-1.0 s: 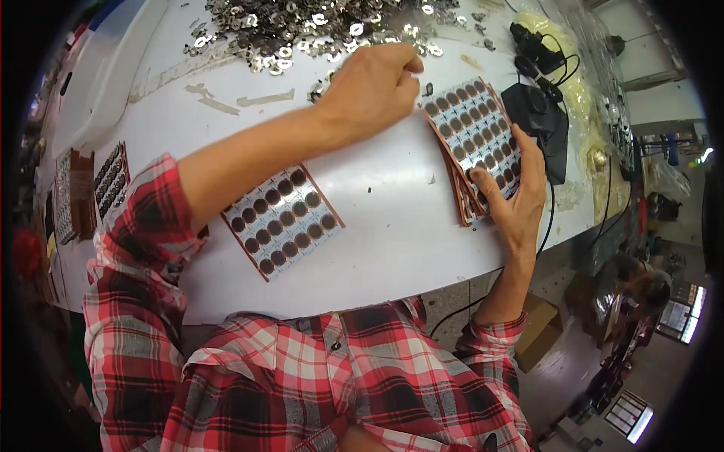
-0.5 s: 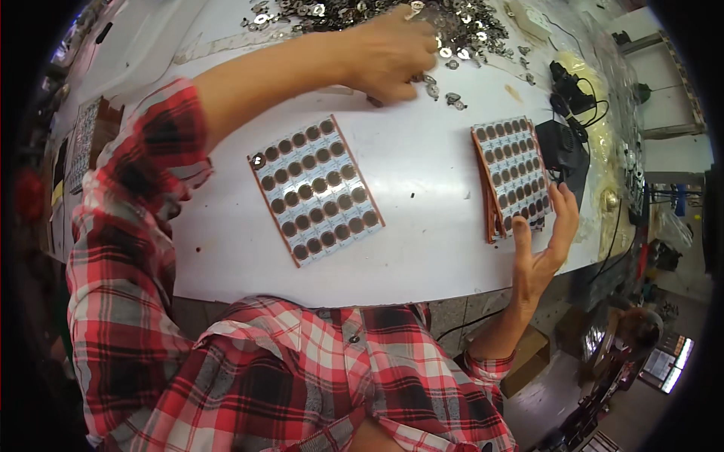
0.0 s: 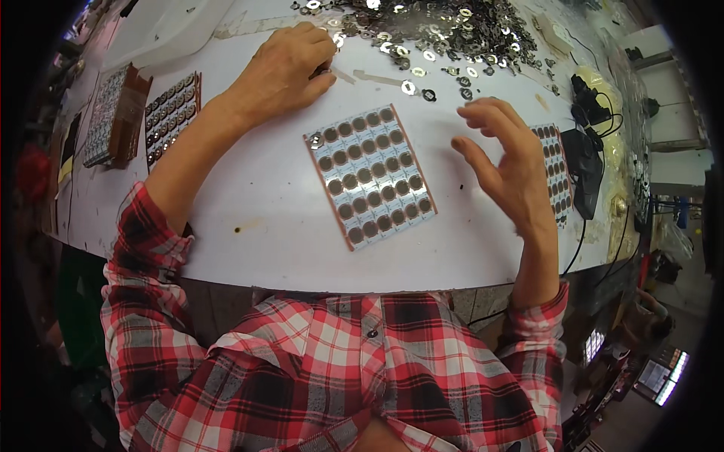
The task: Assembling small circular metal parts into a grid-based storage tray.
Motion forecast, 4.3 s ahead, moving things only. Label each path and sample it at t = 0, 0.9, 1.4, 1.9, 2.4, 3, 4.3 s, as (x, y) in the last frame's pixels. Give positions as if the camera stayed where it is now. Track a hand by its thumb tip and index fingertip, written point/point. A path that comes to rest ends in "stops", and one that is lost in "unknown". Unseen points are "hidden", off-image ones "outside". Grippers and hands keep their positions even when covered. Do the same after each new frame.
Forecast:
stack of grid trays with brown edges: (551, 172) (551, 172) (547, 149) stops
handful of small circular metal parts: (321, 69) (279, 81) (278, 81) (277, 81) (285, 86) (357, 65) hidden
small shiny metal part: hidden hidden hidden hidden (388, 79) (467, 139) (468, 184)
left hand: (329, 75)/(321, 63) (296, 78)/(289, 55) (349, 78)/(359, 62) (387, 81)/(386, 76) (281, 88)/(292, 71) (374, 74)/(386, 66) (294, 94)/(281, 89)
right hand: (467, 138)/(470, 109) (479, 103)/(487, 71) (529, 168)/(552, 153) (484, 142)/(493, 126) (406, 80)/(399, 71) (476, 129)/(468, 126) (414, 84)/(408, 75)

